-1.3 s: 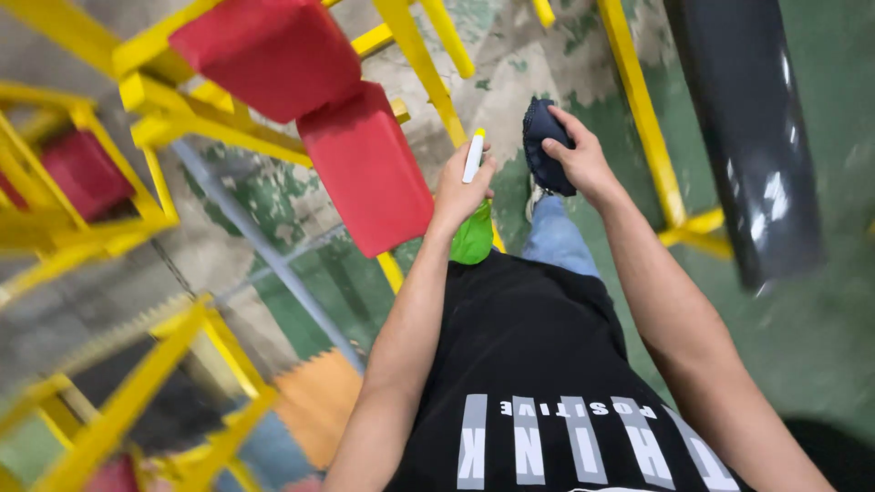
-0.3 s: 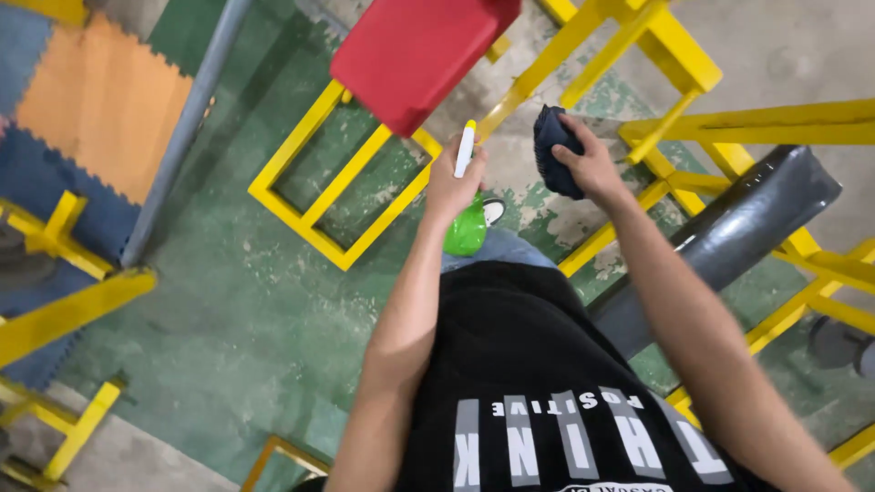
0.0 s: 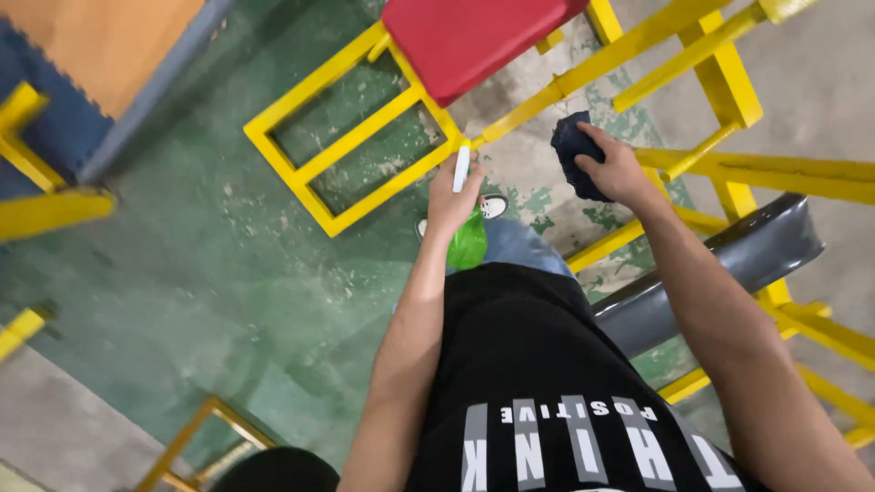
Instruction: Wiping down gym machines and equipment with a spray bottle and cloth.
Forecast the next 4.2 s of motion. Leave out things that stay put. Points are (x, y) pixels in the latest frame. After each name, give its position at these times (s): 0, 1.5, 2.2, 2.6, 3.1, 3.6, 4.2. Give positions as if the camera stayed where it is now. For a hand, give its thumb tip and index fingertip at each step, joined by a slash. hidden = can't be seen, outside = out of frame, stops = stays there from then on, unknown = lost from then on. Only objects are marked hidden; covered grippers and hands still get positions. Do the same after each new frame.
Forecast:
green spray bottle with white trigger head: (465, 210) (486, 192) (485, 179) (494, 166) (508, 153) (528, 139) (542, 138)
dark navy cloth: (578, 154) (489, 132) (492, 120) (487, 129) (523, 104) (552, 96) (573, 77)
left hand: (481, 167)/(477, 159) (478, 177)/(474, 174) (480, 165)/(475, 162) (493, 154)/(487, 152) (509, 139)/(501, 135) (532, 122)/(522, 118) (547, 122)/(537, 115)
right hand: (579, 161)/(582, 124) (487, 145)/(474, 140) (490, 135)/(480, 125) (479, 135)/(483, 125) (513, 121)/(510, 104) (553, 113)/(539, 104) (568, 97)/(557, 78)

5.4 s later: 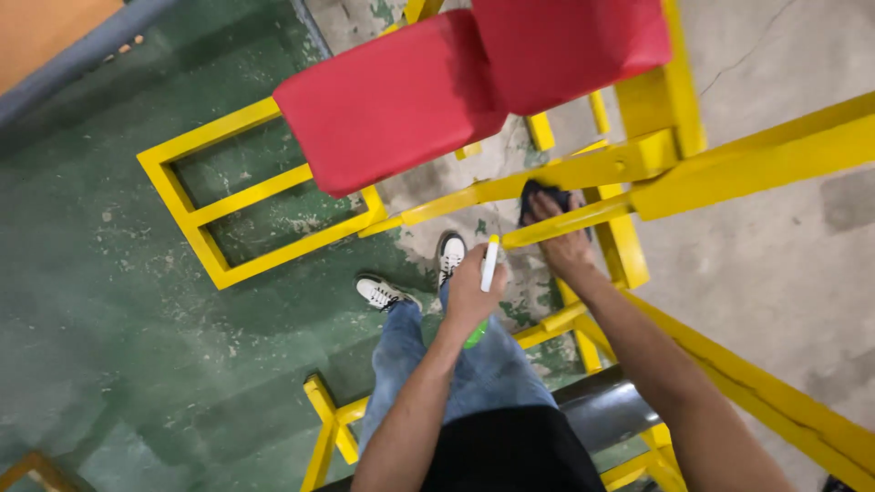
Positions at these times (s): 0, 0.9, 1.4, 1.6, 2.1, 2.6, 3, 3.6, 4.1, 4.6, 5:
green spray bottle with white trigger head: (483, 290) (518, 305) (531, 300) (528, 305) (517, 303) (462, 317) (463, 327) (567, 306) (574, 313) (586, 318) (588, 323)
dark navy cloth: (547, 206) (570, 162) (625, 140) (633, 137) (654, 166) (548, 226) (613, 222) (650, 256) (614, 201) (623, 237) (617, 226)
left hand: (500, 266)/(492, 247) (538, 277)/(518, 249) (559, 270)/(541, 242) (559, 274)/(543, 247) (555, 283)/(544, 251) (493, 299)/(486, 273) (500, 306)/(495, 281) (601, 283)/(588, 264) (594, 292)/(578, 272) (606, 294)/(588, 271) (609, 301)/(592, 278)
right hand: (539, 233)/(530, 210) (538, 188)/(539, 172) (617, 173)/(615, 139) (612, 160)/(613, 132) (635, 207)/(620, 196) (529, 253)/(510, 238) (583, 237)/(572, 217) (638, 268)/(638, 234) (590, 207)/(597, 166) (606, 253)/(630, 214) (607, 246)/(620, 211)

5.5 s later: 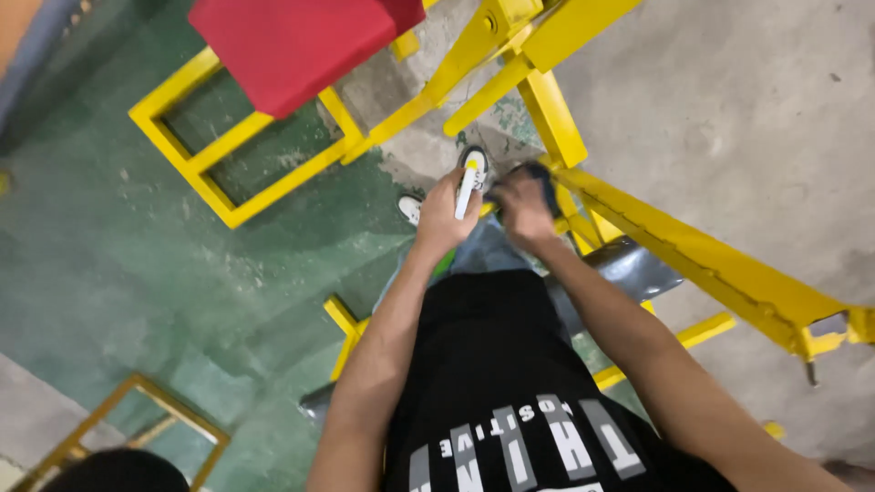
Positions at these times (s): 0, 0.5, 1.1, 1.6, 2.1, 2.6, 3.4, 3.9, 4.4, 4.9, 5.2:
green spray bottle with white trigger head: (459, 216) (414, 249) (433, 180) (437, 121) (389, 108) (319, 82) outside outside outside outside outside
dark navy cloth: (528, 189) (527, 181) (533, 148) (541, 34) outside outside outside outside outside outside outside
left hand: (477, 192)/(468, 178) (435, 226)/(428, 208) (460, 136)/(455, 129) (469, 79)/(456, 50) (424, 74)/(422, 62) (356, 42)/(357, 16) outside outside outside outside outside
right hand: (506, 212)/(494, 190) (517, 196)/(522, 167) (556, 148)/(543, 106) (568, 43)/outside outside outside outside outside outside outside outside

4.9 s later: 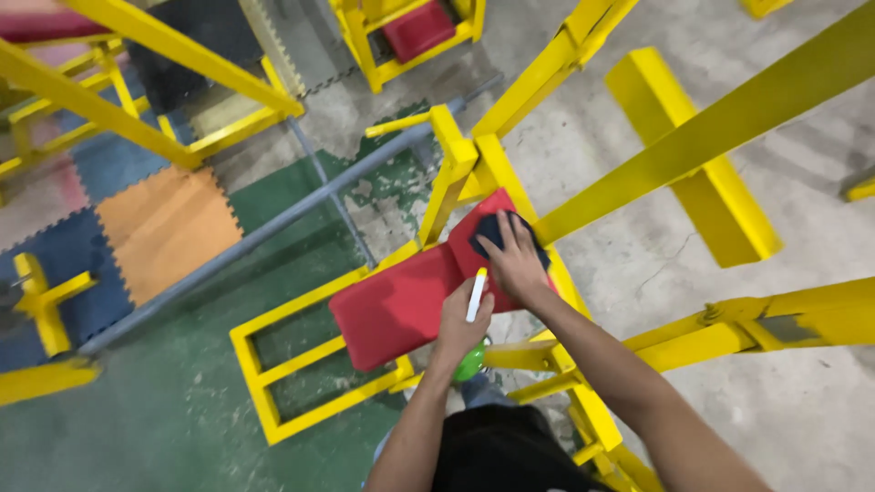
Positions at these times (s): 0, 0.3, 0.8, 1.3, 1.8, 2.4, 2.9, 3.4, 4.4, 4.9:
green spray bottle with white trigger head: (472, 324) (471, 327) (486, 330) (502, 343) (504, 365) (453, 435) (523, 463) outside outside outside
dark navy cloth: (503, 238) (511, 256) (512, 258) (550, 273) (624, 348) (637, 348) (577, 394) outside outside outside
left hand: (490, 295)/(483, 280) (490, 299)/(485, 287) (506, 305)/(503, 290) (525, 319)/(519, 304) (533, 345)/(531, 326) (484, 418)/(485, 403) (559, 455)/(559, 437) outside outside outside
right hand: (495, 261)/(480, 237) (503, 280)/(488, 260) (504, 285)/(493, 262) (560, 272)/(567, 259) (592, 359)/(589, 339) (611, 364)/(614, 336) (565, 424)/(573, 397) outside outside (653, 489)/(670, 479)

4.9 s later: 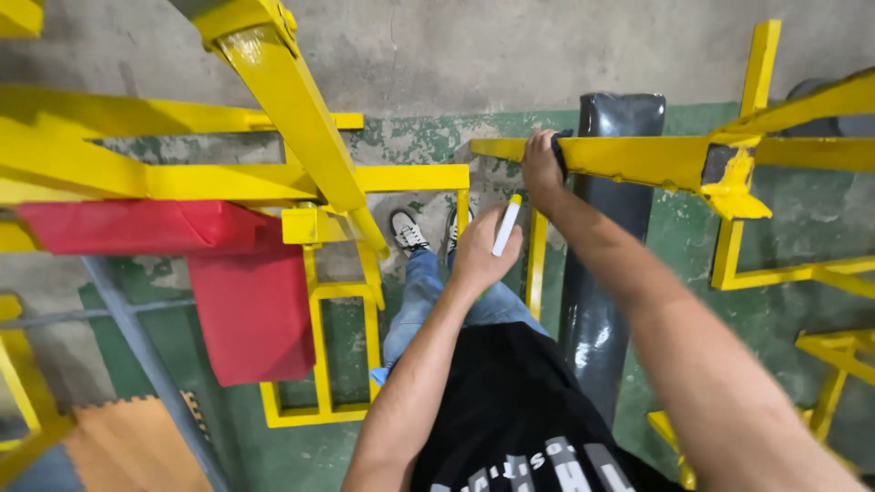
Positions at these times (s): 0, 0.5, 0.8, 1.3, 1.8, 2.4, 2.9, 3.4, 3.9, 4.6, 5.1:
green spray bottle with white trigger head: (500, 239) (488, 237) (489, 230) (525, 249) (569, 251) (592, 232) (565, 221) (571, 224) (615, 203) (616, 197) (605, 178)
dark navy cloth: (558, 154) (567, 155) (568, 158) (590, 201) (586, 165) (577, 156) (564, 130) (557, 147) (606, 221) (610, 140) (606, 158)
left hand: (515, 227)/(513, 207) (507, 223)/(504, 209) (511, 219)/(509, 200) (553, 236)/(548, 218) (585, 226)/(576, 226) (597, 215)/(595, 205) (574, 205)/(567, 196) (581, 210)/(575, 201) (627, 187)/(622, 182) (628, 184)/(622, 169) (618, 167)/(612, 157)
right hand: (533, 162)/(536, 138) (544, 165)/(548, 134) (544, 189)/(550, 157) (591, 233)/(590, 197) (599, 176)/(587, 143) (587, 181)/(573, 141) (553, 149)/(544, 121) (547, 164)/(549, 133) (617, 233)/(607, 200) (588, 169)/(580, 155) (586, 181)/(582, 155)

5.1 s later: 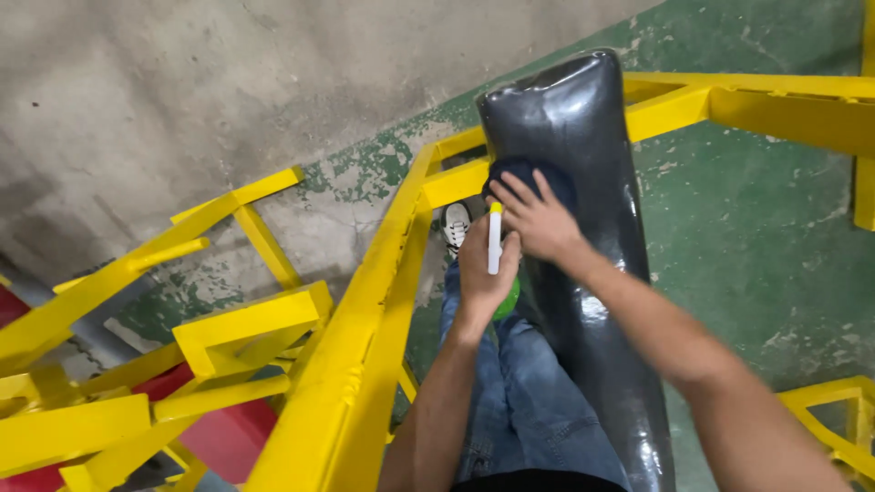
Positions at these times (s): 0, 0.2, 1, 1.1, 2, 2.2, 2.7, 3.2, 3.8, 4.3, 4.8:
green spray bottle with white trigger head: (498, 260) (500, 254) (519, 245) (522, 246) (555, 273) (555, 280) (522, 303) (518, 314) (563, 283) (590, 258) (577, 273)
dark navy cloth: (530, 191) (515, 102) (576, 60) (591, 85) (609, 263) (607, 181) (541, 248) (553, 249) (651, 118) (667, 117) (609, 197)
left hand: (514, 236)/(506, 220) (516, 229)/(505, 207) (537, 221)/(527, 200) (540, 221)/(530, 200) (576, 249)/(565, 224) (574, 256)/(566, 234) (539, 276)/(531, 260) (534, 287)/(527, 266) (588, 260)/(581, 237) (618, 231)/(610, 210) (598, 234)/(593, 223)
right hand: (509, 232)/(491, 199) (481, 144)/(478, 118) (571, 65)/(593, 38) (592, 82)/(624, 57) (582, 264)/(610, 233) (597, 180)/(630, 149) (529, 291)/(514, 254) (541, 286)/(526, 260) (643, 130)/(645, 102) (660, 143)/(658, 108) (587, 222)/(596, 183)

